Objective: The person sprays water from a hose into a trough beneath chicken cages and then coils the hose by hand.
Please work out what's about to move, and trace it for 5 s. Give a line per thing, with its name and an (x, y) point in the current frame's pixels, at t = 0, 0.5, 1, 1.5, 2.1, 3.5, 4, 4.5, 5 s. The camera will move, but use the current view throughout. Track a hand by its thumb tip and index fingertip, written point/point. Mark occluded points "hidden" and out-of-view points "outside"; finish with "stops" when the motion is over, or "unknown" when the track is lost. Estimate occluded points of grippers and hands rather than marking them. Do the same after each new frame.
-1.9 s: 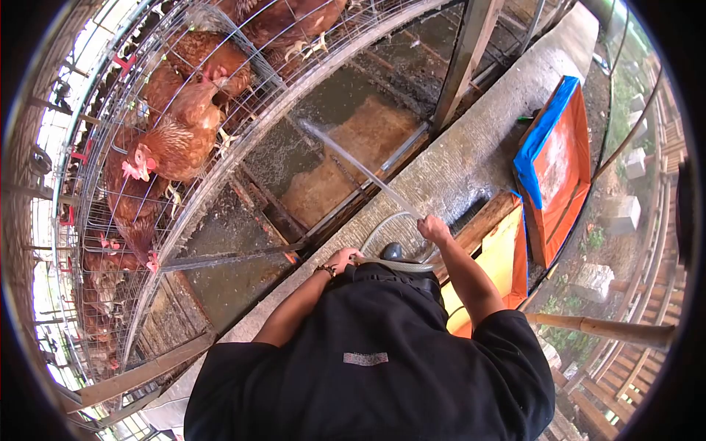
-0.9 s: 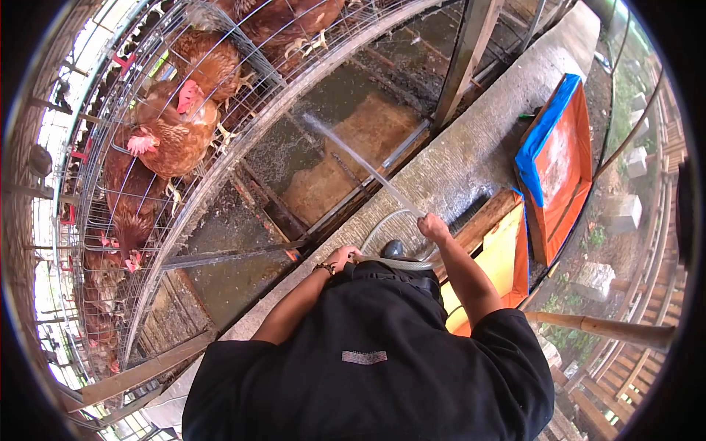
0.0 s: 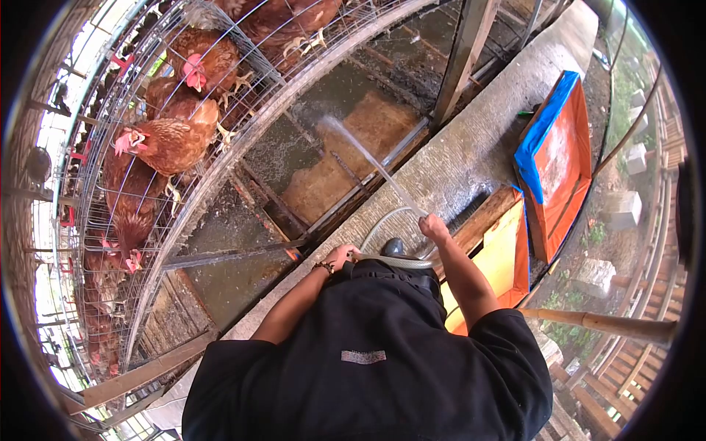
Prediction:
right hand: (422, 218)/(426, 223) (419, 217)/(424, 222) (419, 217)/(423, 219) (425, 218)/(432, 216) (434, 214)/(442, 208) (429, 216)/(435, 214) (426, 217)/(432, 212) (423, 218)/(429, 212) (419, 220)/(423, 213)

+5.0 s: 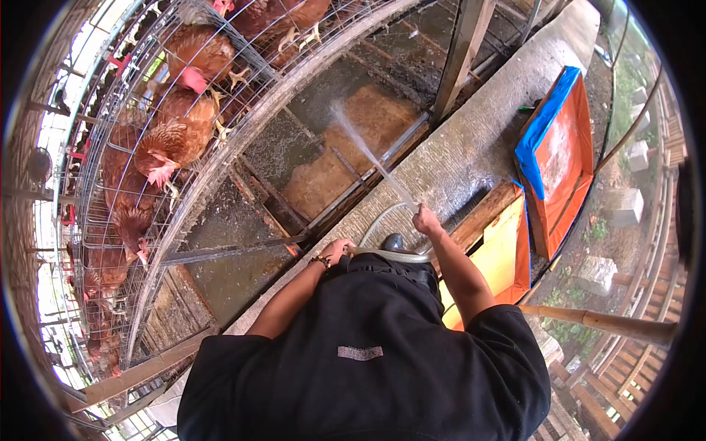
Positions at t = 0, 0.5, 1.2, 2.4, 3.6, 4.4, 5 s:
translucent pale green water hose: (404, 258) (404, 257) (406, 255) (393, 262) (380, 281) (367, 286) (367, 284)
left hand: (353, 255)/(351, 250) (352, 255)/(352, 249) (347, 249)/(349, 249) (334, 278)/(332, 272) (322, 299)/(321, 292) stops
right hand: (417, 215)/(421, 208) (415, 213)/(419, 205) (436, 208)/(433, 210) (395, 222)/(400, 226) (369, 233)/(375, 231) (353, 241)/(359, 245) (350, 239)/(356, 242)

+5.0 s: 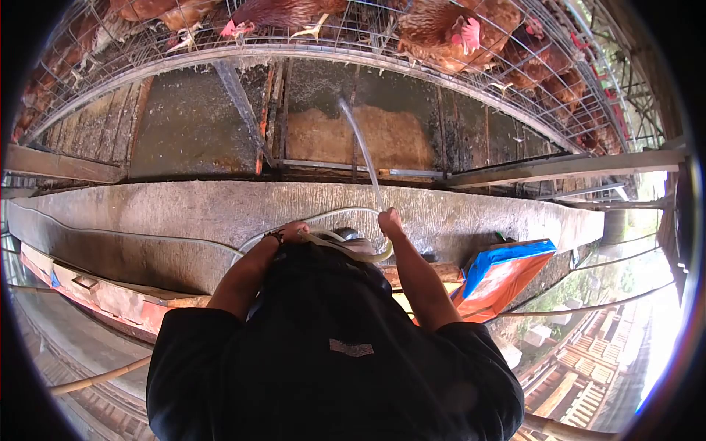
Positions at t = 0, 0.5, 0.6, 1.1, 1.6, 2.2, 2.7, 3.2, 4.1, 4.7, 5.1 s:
translucent pale green water hose: (366, 258) (367, 258) (367, 258) (367, 257) (368, 255) (355, 231) (345, 249) (332, 259) stops
left hand: (308, 241)/(306, 235) (305, 240)/(306, 234) (305, 239)/(306, 234) (305, 238)/(306, 234) (305, 238)/(307, 234) (308, 239)/(308, 233) (303, 245)/(298, 238) (292, 241)/(294, 239) stops
right hand: (385, 214)/(383, 220) (383, 213)/(384, 215) (383, 212)/(384, 213) (385, 209)/(386, 209) (386, 205)/(386, 208) (397, 186)/(395, 185) (388, 205)/(385, 202) (380, 219)/(377, 216) (372, 219)/(368, 216) (373, 212)/(370, 212) (375, 208)/(372, 207)

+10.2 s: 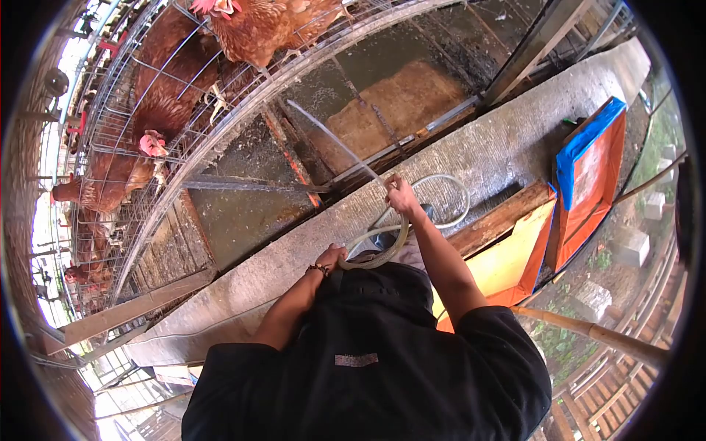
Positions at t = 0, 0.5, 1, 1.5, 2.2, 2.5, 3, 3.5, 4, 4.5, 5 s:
translucent pale green water hose: (384, 258) (384, 261) (385, 261) (386, 261) (386, 261) (386, 260) (385, 258) (385, 249) (402, 240) (427, 226) (432, 211)
left hand: (344, 262)/(344, 259) (344, 260)/(345, 260) (344, 262)/(345, 259) (344, 263)/(345, 259) (344, 263)/(345, 259) (344, 261)/(344, 258) (344, 260)/(344, 259) (344, 259)/(345, 257) (351, 252)/(351, 245) (368, 231)/(368, 230) (372, 217)/(373, 217)
right hand: (389, 185)/(387, 184) (393, 195)/(393, 195) (398, 198)/(397, 197) (401, 199)/(399, 198) (398, 198)/(397, 198) (398, 195)/(395, 194) (393, 187)/(392, 188) (404, 182)/(401, 184) (451, 178)/(446, 180) (484, 172)/(482, 176) (487, 158)/(485, 161)

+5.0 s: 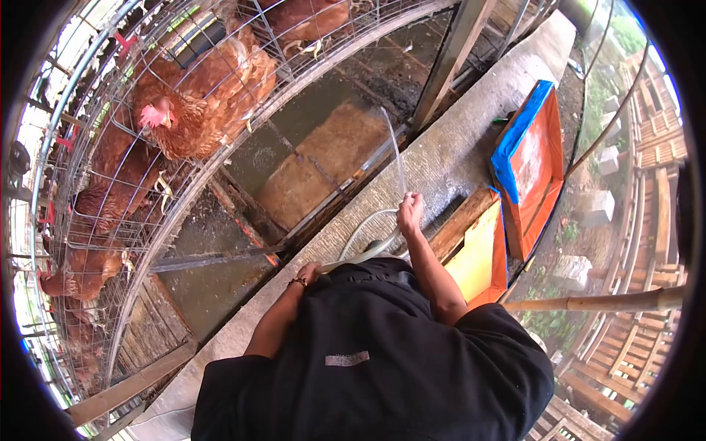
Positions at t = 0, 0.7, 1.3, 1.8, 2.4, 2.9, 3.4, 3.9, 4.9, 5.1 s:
translucent pale green water hose: (371, 252) (370, 246) (372, 251) (376, 253) (325, 279) (315, 302) (331, 326) stops
left hand: (320, 269)/(321, 269) (320, 264)/(321, 265) (323, 275)/(321, 272) (328, 276)/(324, 271) (286, 271)/(290, 272) (280, 287)/(281, 284) (292, 296)/(293, 297) (290, 301)/(294, 299) stops
right hand: (409, 192)/(409, 195) (405, 182)/(405, 186) (410, 190)/(411, 195) (415, 192)/(413, 196) (372, 213)/(373, 217) (368, 249)/(369, 253) (388, 285)/(385, 286) (386, 287)/(385, 288) (380, 288)/(380, 288) (379, 286)/(379, 286)

